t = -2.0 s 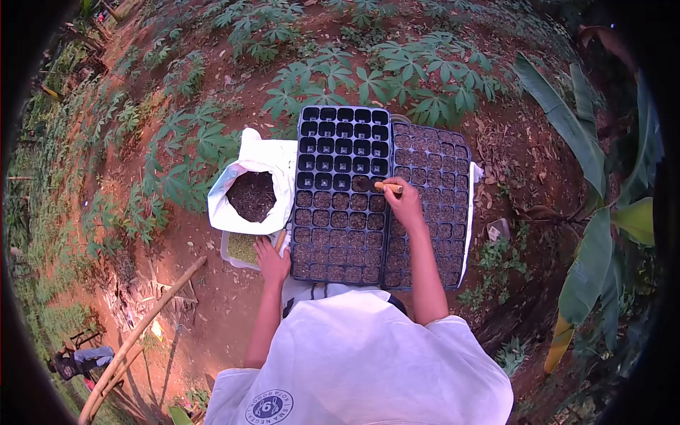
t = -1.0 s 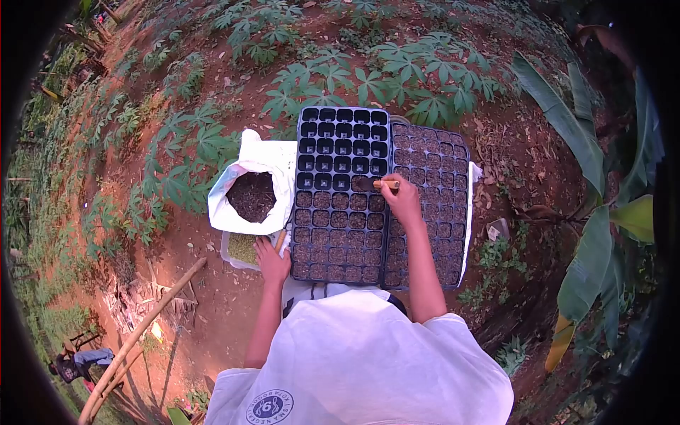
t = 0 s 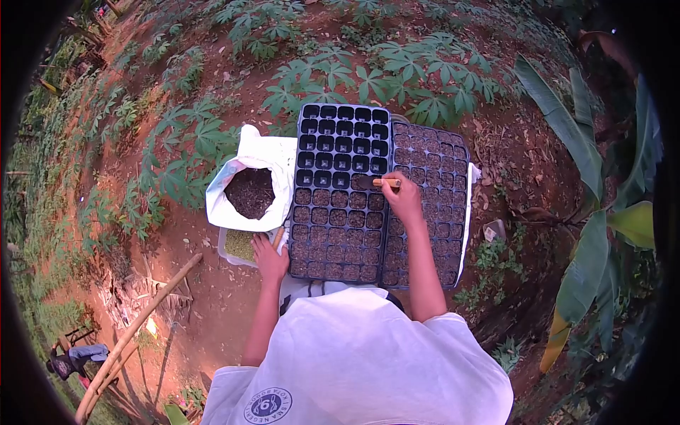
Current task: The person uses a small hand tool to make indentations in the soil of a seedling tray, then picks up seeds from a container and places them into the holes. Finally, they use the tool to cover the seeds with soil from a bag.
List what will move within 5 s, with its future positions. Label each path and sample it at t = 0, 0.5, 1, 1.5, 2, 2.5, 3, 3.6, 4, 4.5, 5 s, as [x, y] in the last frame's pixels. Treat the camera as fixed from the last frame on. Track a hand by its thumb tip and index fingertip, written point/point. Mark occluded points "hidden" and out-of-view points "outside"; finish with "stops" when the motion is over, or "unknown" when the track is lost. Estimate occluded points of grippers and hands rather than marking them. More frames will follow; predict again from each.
small trowel with wooden handle: [376, 182] [375, 182] [375, 182] [388, 178] [308, 205] [262, 199] stops
right hand: [385, 182]/[388, 179] [383, 182]/[386, 179] [384, 182]/[386, 179] [399, 179]/[399, 178] [306, 208]/[307, 196] [251, 219]/[244, 197] [246, 260]/[247, 253] [244, 257]/[244, 251] stops

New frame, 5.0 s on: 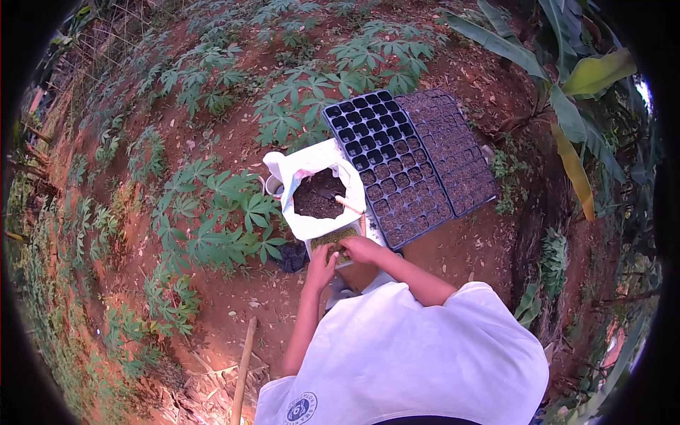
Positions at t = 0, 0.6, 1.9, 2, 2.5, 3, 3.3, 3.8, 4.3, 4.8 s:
left hand: [337, 255]/[333, 245] [365, 241]/[357, 235] [368, 233]/[354, 232] [368, 233]/[355, 232] [368, 232]/[357, 232] [356, 237]/[342, 235] [338, 246]/[327, 242] [324, 256]/[315, 249] stops
right hand: [347, 253]/[342, 248] [413, 180]/[409, 177] [410, 134]/[406, 131] [410, 135]/[407, 132] [414, 144]/[406, 138] [383, 219]/[371, 210] [375, 227]/[365, 220] [370, 232]/[363, 224] [369, 228]/[365, 220] [369, 244]/[368, 232]

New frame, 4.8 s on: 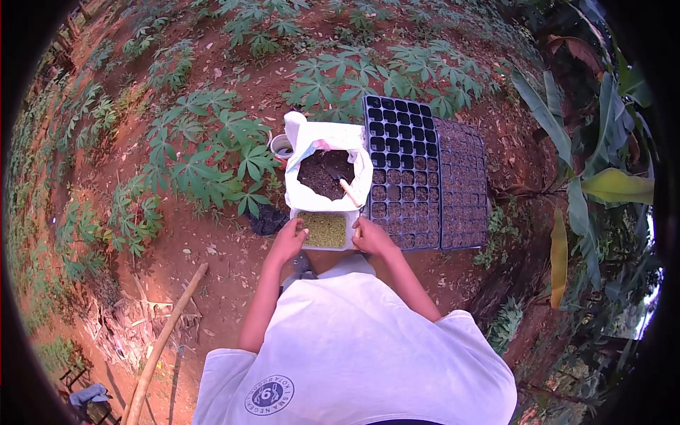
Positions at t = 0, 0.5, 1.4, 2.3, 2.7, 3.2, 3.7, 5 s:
mini rake with wooden handle: [358, 223] [367, 226] [426, 181] [419, 181] [423, 185] [425, 187] [426, 191] [363, 225]
left hand: [307, 232]/[302, 221] [310, 231]/[307, 223] [374, 227]/[365, 220] [387, 228]/[369, 218] [390, 229]/[373, 220] [394, 229]/[376, 220] [393, 231]/[374, 224] [314, 232]/[310, 223]
right hand: [356, 238]/[359, 227] [373, 239]/[370, 234] [429, 192]/[430, 183] [425, 193]/[427, 184] [431, 198]/[432, 188] [433, 200]/[433, 190] [432, 206]/[431, 196] [363, 238]/[365, 228]

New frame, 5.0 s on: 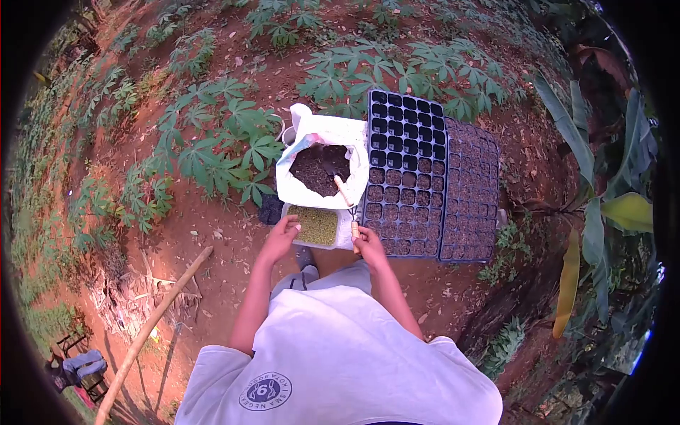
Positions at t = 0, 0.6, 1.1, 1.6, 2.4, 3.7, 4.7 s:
small trowel with wooden handle: [338, 180] [338, 180] [338, 180] [338, 180] [338, 180] [344, 164] [342, 170]
left hand: [298, 227]/[297, 218] [280, 219]/[284, 213] [284, 212]/[286, 204] [274, 211]/[277, 204] [283, 216]/[286, 209] [289, 205]/[286, 200] [284, 208]/[281, 202]
right hand: [352, 239]/[357, 229] [345, 236]/[352, 228] [339, 231]/[349, 228] [345, 232]/[355, 229] [346, 242]/[355, 224] [355, 175]/[356, 164] [359, 184]/[354, 171]

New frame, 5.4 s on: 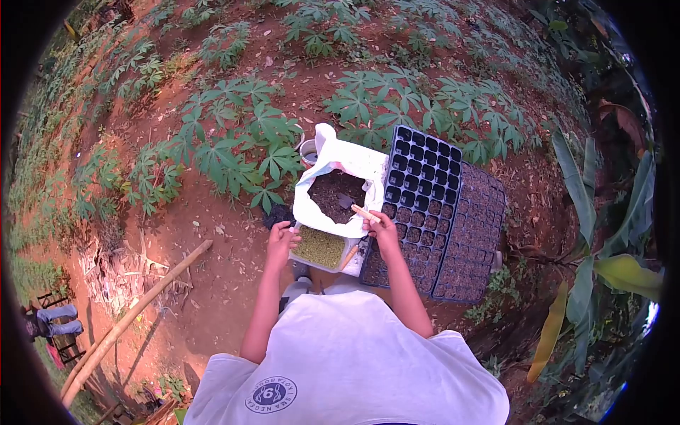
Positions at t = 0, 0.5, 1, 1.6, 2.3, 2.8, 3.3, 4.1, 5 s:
small trowel with wooden handle: [357, 209] [360, 208] [363, 212] [365, 218] [441, 222] [442, 210] stops
left hand: [290, 229]/[289, 222] [283, 221]/[283, 214] [273, 218]/[275, 212] [298, 228]/[299, 227] [348, 255]/[338, 240] stops
right hand: [372, 220]/[370, 212] [376, 218]/[373, 212] [378, 226]/[376, 218] [383, 234]/[381, 226] [460, 236]/[455, 229] [456, 218]/[456, 212] [455, 215]/[456, 208] stops

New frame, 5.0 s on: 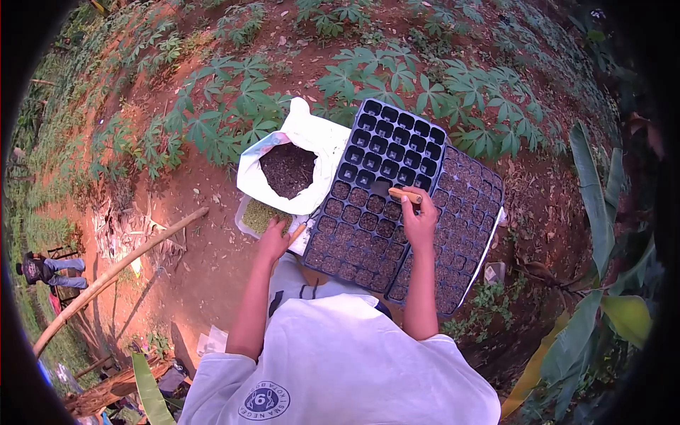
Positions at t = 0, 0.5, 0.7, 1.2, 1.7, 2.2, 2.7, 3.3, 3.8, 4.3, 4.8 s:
small trowel with wooden handle: [394, 192] [312, 197] [293, 187] [294, 186] [293, 188] [294, 187] [298, 189] [337, 193] [407, 203] [397, 194] [390, 194]
left hand: [288, 234]/[284, 219] [253, 208]/[251, 199] [240, 190]/[240, 184] [241, 179]/[240, 179] [237, 180]/[236, 180] [235, 184]/[235, 184] [235, 197]/[236, 196] [268, 224]/[270, 212] [290, 235]/[280, 205] stops
right hand: [405, 197]/[406, 191] [326, 208]/[328, 196] [304, 201]/[308, 189] [305, 198]/[309, 191] [305, 197]/[306, 192] [307, 199]/[308, 193] [316, 201]/[314, 196] [361, 209]/[356, 201] [422, 216]/[421, 210] [403, 205]/[406, 196] [405, 203]/[406, 196]

